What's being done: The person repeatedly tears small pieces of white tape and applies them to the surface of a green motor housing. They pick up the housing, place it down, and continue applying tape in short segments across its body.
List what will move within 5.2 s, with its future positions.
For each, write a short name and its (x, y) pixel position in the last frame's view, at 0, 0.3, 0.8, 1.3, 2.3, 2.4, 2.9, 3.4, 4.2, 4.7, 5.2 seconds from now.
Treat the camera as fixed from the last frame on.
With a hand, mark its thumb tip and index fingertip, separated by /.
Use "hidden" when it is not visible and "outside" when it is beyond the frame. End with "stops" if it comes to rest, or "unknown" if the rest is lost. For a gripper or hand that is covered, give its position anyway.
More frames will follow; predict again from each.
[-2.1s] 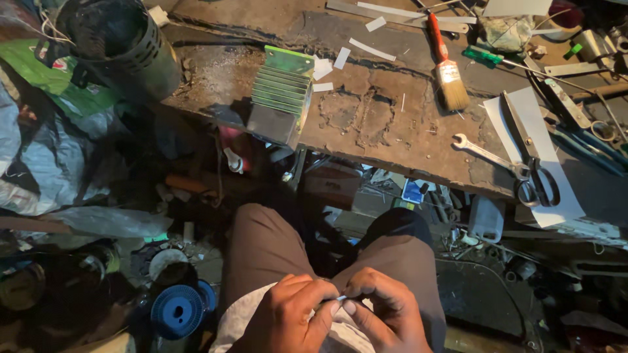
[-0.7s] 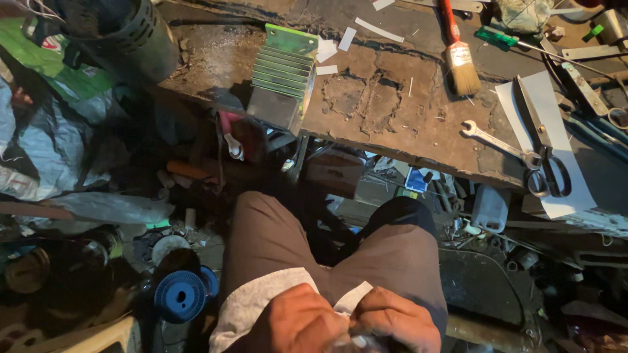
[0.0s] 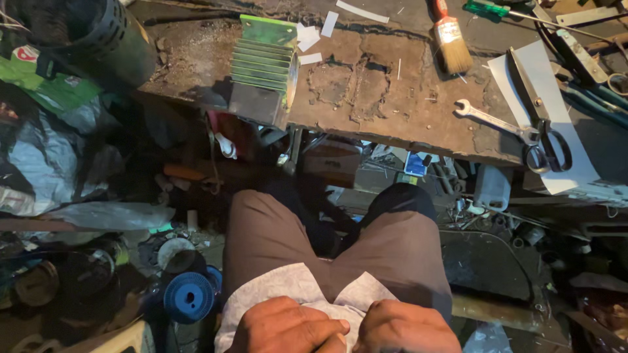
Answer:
silver open-ended wrench: (496, 122) (496, 122) (496, 122) (496, 122) (496, 122) (496, 122) (491, 122) (487, 123) (487, 132) (487, 137) (492, 140)
left hand: (340, 328)/(333, 328) (343, 346)/(326, 341) (333, 334)/(322, 332) (338, 328)/(331, 322) (433, 171)/(443, 164) (447, 140)/(458, 134) (445, 128)/(448, 125) (437, 163)/(446, 127) (432, 153)/(441, 123) stops
right hand: outside/(373, 347) (360, 343)/(363, 339) (377, 340)/(383, 330) (360, 332)/(362, 314) (466, 181)/(473, 163) (490, 147)/(491, 133) (494, 111)/(493, 100) (468, 120)/(481, 114) (454, 120)/(466, 119) (448, 129)/(462, 128) (451, 123)/(463, 121)

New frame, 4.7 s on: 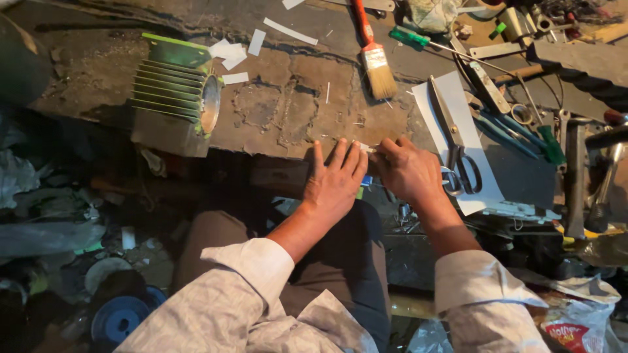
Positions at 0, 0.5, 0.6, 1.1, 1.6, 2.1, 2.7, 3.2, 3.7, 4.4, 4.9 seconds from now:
silver open-ended wrench: (408, 164) (413, 166) (414, 163) (428, 153) (427, 153) (428, 155) (428, 156) (413, 160) (415, 159) (408, 163) (411, 159)
small white tape piece: (363, 148) (362, 148) (364, 147) (367, 143) (370, 139) (375, 143) (369, 144) (366, 143) stops
left hand: (354, 180)/(361, 151) (356, 177)/(363, 151) (357, 174)/(364, 151) (373, 158)/(374, 151) (365, 137)/(358, 134) (370, 157)/(367, 147) (376, 177)/(373, 149) (367, 185)/(371, 152) (366, 183)/(370, 149) (357, 183)/(362, 146) (371, 167)/(366, 153)
right hand: (372, 156)/(385, 155) (375, 150)/(386, 149) (375, 145)/(387, 144) (401, 134)/(408, 145) (400, 133)/(406, 145) (401, 132)/(404, 144) (400, 133)/(405, 147) (380, 146)/(393, 148) (374, 141)/(386, 142) (372, 154)/(383, 153) (376, 146)/(388, 145)

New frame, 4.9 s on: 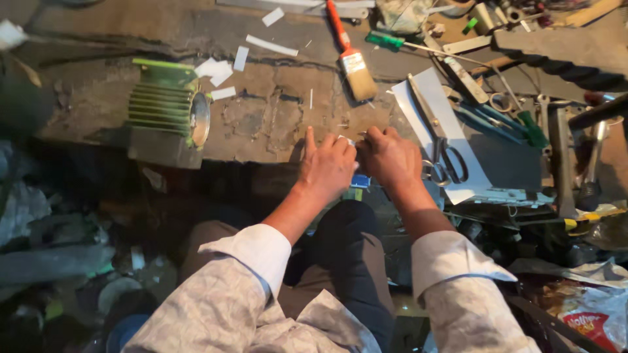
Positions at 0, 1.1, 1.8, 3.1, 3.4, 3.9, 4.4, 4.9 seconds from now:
green finned motor housing: (168, 111) (168, 111) (179, 113) stops
silver open-ended wrench: (396, 154) (398, 135) stops
small white tape piece: (346, 141) (299, 233) (221, 157) hidden hidden (200, 113) stops
left hand: (356, 165)/(350, 151) (291, 231)/(291, 231) (174, 71)/(154, 41) (183, 73)/(171, 58) stops
right hand: (360, 145)/(372, 143) (306, 244)/(305, 225) (242, 172)/(237, 164) (202, 120)/(195, 110) (208, 120)/(206, 109) (218, 108)/(219, 96) (207, 121)/(208, 109) (213, 110)/(214, 87)

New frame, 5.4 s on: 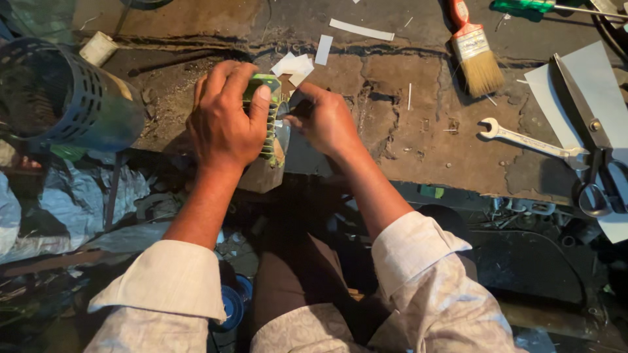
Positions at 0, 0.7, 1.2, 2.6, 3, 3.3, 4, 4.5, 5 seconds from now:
green finned motor housing: (261, 128) (255, 129) (253, 128) (254, 128) (251, 129) (252, 130) (247, 133) stops
small white tape piece: hidden hidden hidden hidden hidden (293, 58) (361, 297) (364, 339) outside
left hand: (267, 88)/(253, 71) (221, 65)/(200, 71) (232, 58)/(229, 93) (227, 75)/(206, 79) (228, 77)/(204, 76) (226, 77)/(202, 76) (374, 307)/(364, 289) outside/(360, 338) outside
right hand: (287, 120)/(290, 90) (284, 120)/(293, 86) (289, 117)/(294, 83) (290, 67)/(299, 57) (283, 44)/(287, 38) (297, 44)/(308, 47) (389, 305)/(382, 289) (390, 337)/(377, 325) outside/(372, 349)

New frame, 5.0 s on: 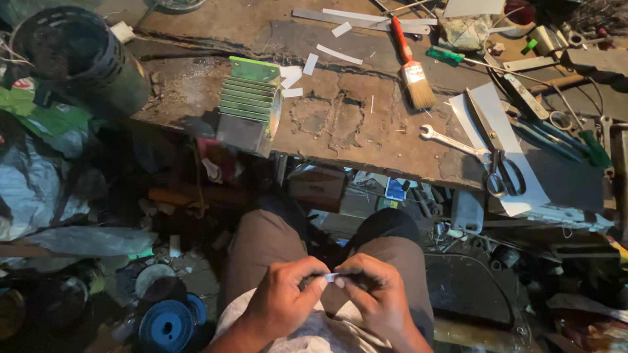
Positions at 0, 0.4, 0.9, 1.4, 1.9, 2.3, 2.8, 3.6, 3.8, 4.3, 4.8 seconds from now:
small white tape piece: (331, 277) (330, 288) (332, 310) hidden hidden hidden hidden hidden hidden (323, 304) (324, 306)
left hand: (325, 280)/(327, 276) (321, 291)/(318, 287) (325, 314)/(327, 303) (331, 348)/(332, 330) (324, 340)/(317, 337) outside/(322, 339) (330, 336)/(325, 321) (326, 322)/(317, 317) (323, 325)/(322, 323) (319, 299)/(322, 292) (322, 319)/(322, 271)
right hand: (337, 283)/(339, 278) (337, 296)/(339, 293) (335, 315)/(338, 306) outside/(355, 331) outside/(356, 351) outside/(349, 333) (354, 340)/(356, 331) (336, 331)/(341, 322) (335, 324)/(343, 321) (339, 313)/(342, 306) (335, 310)/(338, 303)

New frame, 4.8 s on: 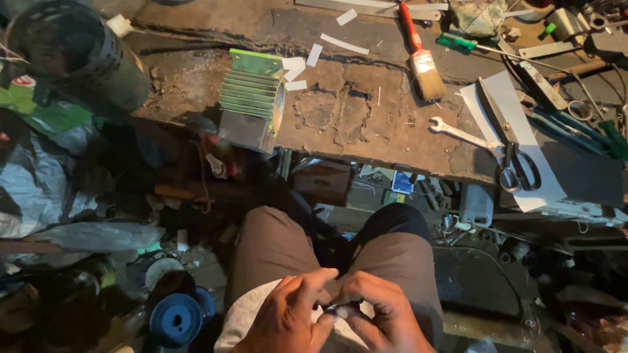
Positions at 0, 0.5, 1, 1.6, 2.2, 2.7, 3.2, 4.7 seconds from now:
left hand: (329, 321)/(329, 272) (328, 313)/(324, 304) (332, 314)/(327, 310) (340, 339)/(335, 323) (332, 343)/(326, 346) (332, 343)/(328, 345) (337, 332)/(329, 327) (421, 149)/(420, 149)
right hand: (342, 312)/(345, 305) (348, 316)/(351, 306) (348, 321)/(348, 316) (350, 346)/(350, 329) outside/(366, 350) outside/(353, 327) (356, 341)/(357, 333) (454, 145)/(451, 140)

